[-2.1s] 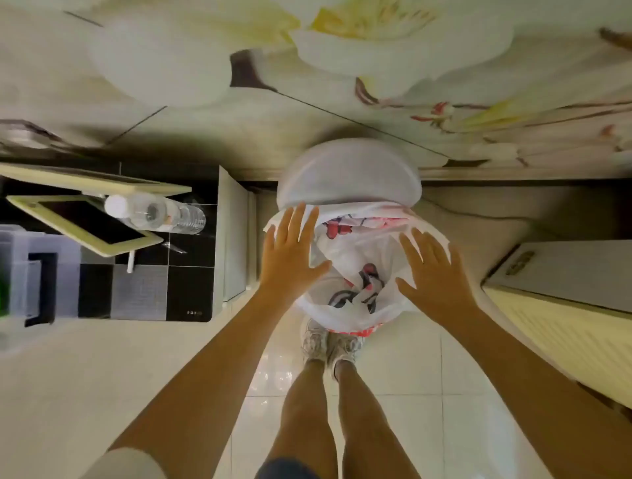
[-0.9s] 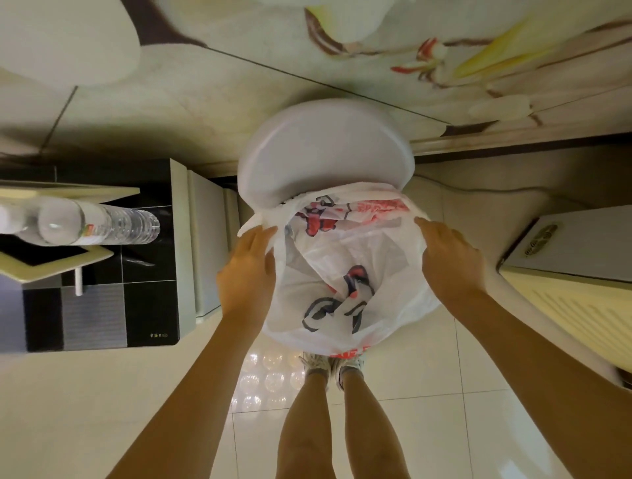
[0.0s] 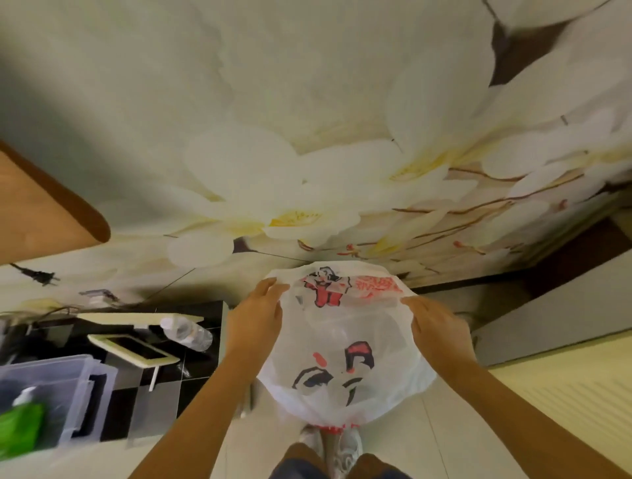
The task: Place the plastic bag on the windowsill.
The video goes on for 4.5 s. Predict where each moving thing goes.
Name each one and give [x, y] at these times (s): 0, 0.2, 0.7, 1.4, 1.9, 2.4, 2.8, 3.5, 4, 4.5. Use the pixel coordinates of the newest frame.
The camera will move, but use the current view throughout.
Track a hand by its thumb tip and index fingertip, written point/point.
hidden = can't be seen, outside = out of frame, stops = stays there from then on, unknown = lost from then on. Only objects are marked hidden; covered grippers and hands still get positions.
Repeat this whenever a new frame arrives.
white printed plastic bag: [346, 344] [347, 344] [337, 373] outside hidden hidden hidden hidden hidden hidden
left hand: [273, 300]/[285, 283] [267, 286]/[284, 268] [263, 271]/[291, 254] [396, 412]/[435, 404] outside unknown
right hand: [404, 326]/[405, 307] [410, 318]/[415, 295] [430, 351]/[440, 316] outside unknown

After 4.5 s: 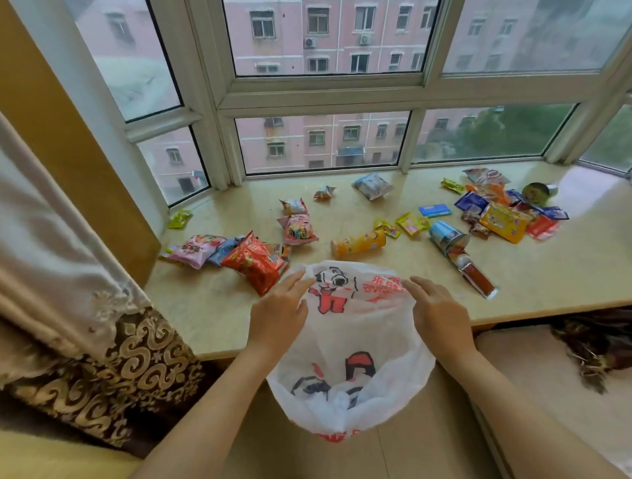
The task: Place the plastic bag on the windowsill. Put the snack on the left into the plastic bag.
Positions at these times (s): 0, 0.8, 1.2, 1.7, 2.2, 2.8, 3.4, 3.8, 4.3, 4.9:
white printed plastic bag: [351, 351] [334, 285] [336, 297] [341, 309] [343, 295] [343, 300] [343, 301] [346, 293] stops
left hand: [302, 300]/[313, 275] [307, 268]/[312, 249] [339, 279]/[329, 257] [333, 289]/[324, 269] [335, 267]/[327, 250] [344, 290]/[334, 267] [344, 292]/[336, 270] [341, 243]/[340, 230] [296, 239]/[287, 225] [278, 254]/[256, 233]
right hand: [424, 311]/[406, 286] [388, 256]/[371, 243] [335, 283]/[338, 261] [336, 291]/[339, 275] [339, 269]/[340, 252] [343, 289]/[348, 272] [347, 292]/[349, 274] [350, 242]/[351, 231] [310, 231]/[307, 213] [280, 237]/[284, 222]

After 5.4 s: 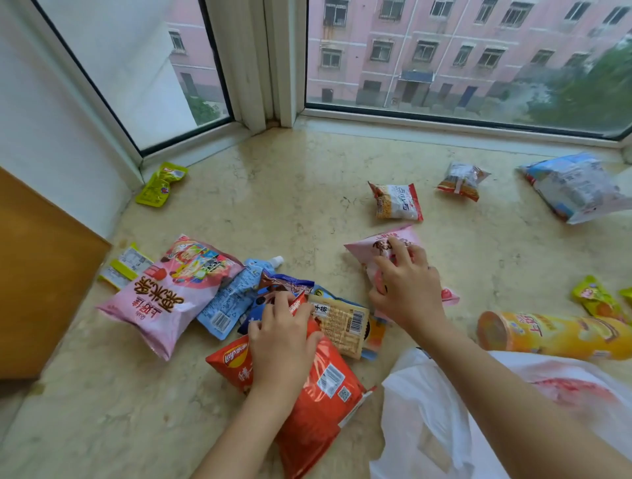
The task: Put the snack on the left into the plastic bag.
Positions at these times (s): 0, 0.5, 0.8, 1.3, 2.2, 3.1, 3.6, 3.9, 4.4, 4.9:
red chip bag: [301, 385] [301, 398] [339, 402] outside outside outside [462, 454] [455, 437] stops
pink snack bag: [395, 265] [465, 261] [586, 370] [586, 477] outside [524, 445] [559, 437] [558, 426] stops
left hand: [324, 326]/[312, 298] [302, 350]/[326, 334] [329, 366]/[361, 336] outside outside outside/[483, 433] outside/[480, 442] outside/[529, 428] [438, 442]/[407, 375] [299, 337]/[288, 272]
right hand: [379, 292]/[383, 270] [460, 303]/[463, 265] [580, 423]/[596, 379] outside/[579, 464] outside/[628, 452] outside/[508, 441] [548, 476]/[537, 429] outside/[581, 417] [454, 395]/[443, 329] [330, 326]/[327, 277]

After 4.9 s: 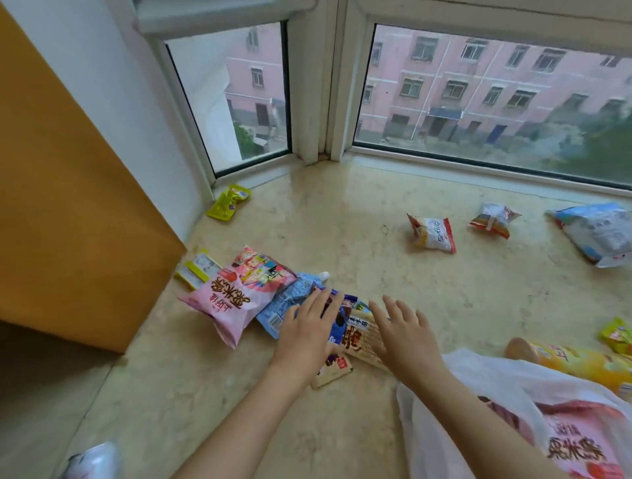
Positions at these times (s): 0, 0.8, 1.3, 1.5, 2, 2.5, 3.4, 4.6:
dark blue cookie packet: [336, 314] [332, 318] [338, 330] [338, 336] [461, 365] outside outside hidden
tan flat snack packet: [363, 338] [374, 320] [384, 329] [394, 323] [551, 357] outside outside hidden
tan flat snack packet: [333, 368] [333, 368] [333, 368] [333, 368] [333, 368] [333, 368] [333, 368] [324, 343]
left hand: [346, 342]/[341, 284] [340, 323]/[318, 270] [341, 328]/[318, 282] [342, 332]/[315, 296] [459, 358]/[415, 296] outside outside/[607, 458] [349, 382]/[321, 343]
right hand: [372, 336]/[371, 293] [385, 333]/[395, 298] [401, 323]/[395, 315] [411, 322]/[405, 308] [577, 381]/[588, 327] outside outside [366, 340]/[360, 300]

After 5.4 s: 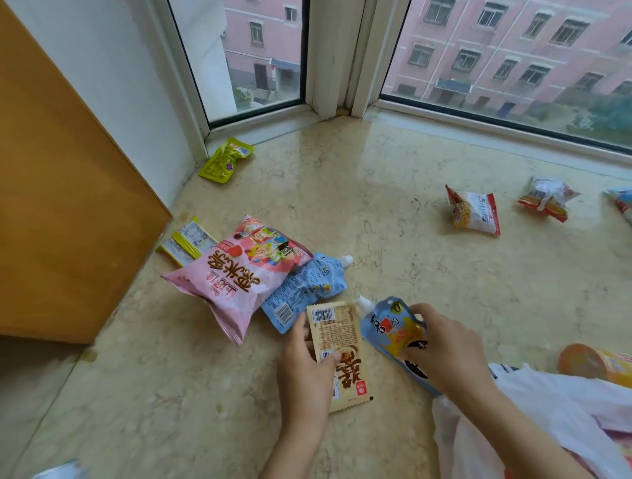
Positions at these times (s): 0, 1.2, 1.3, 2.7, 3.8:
pink snack bag: [237, 274] [237, 274] [237, 274] [237, 274] [253, 275]
tan flat snack packet: [338, 356] [479, 351] [563, 374] outside outside
blue and yellow spouted pouch: [403, 339] outside outside outside outside
left hand: [338, 357]/[312, 312] [465, 328]/[443, 281] [540, 346]/[519, 293] outside [256, 265]/[253, 222]
right hand: [402, 343]/[406, 307] outside outside outside [328, 312]/[346, 281]

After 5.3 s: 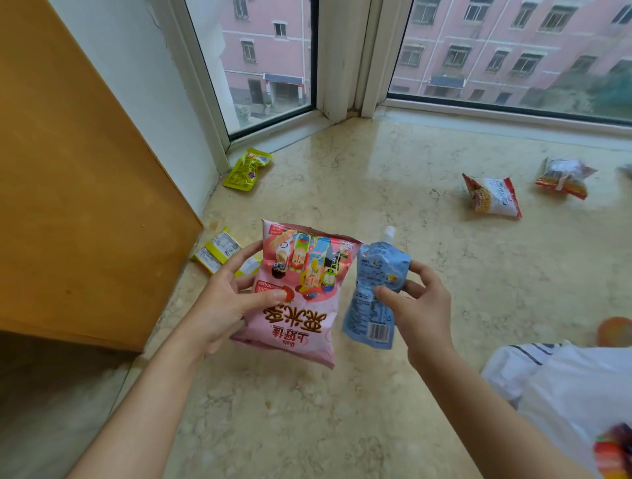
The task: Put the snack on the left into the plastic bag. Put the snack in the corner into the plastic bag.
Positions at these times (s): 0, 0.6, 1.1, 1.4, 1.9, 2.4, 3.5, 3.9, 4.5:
pink snack bag: [298, 291] [476, 278] outside outside outside outside outside outside hidden
light blue spouted pouch: [376, 293] outside outside outside outside outside outside outside hidden
left hand: [285, 303]/[274, 246] [504, 309]/[474, 198] outside outside outside outside outside [484, 379]/[438, 320] [269, 268]/[240, 236]
right hand: [378, 291]/[396, 263] outside outside outside outside outside outside [590, 399]/[555, 335] [345, 309]/[349, 273]

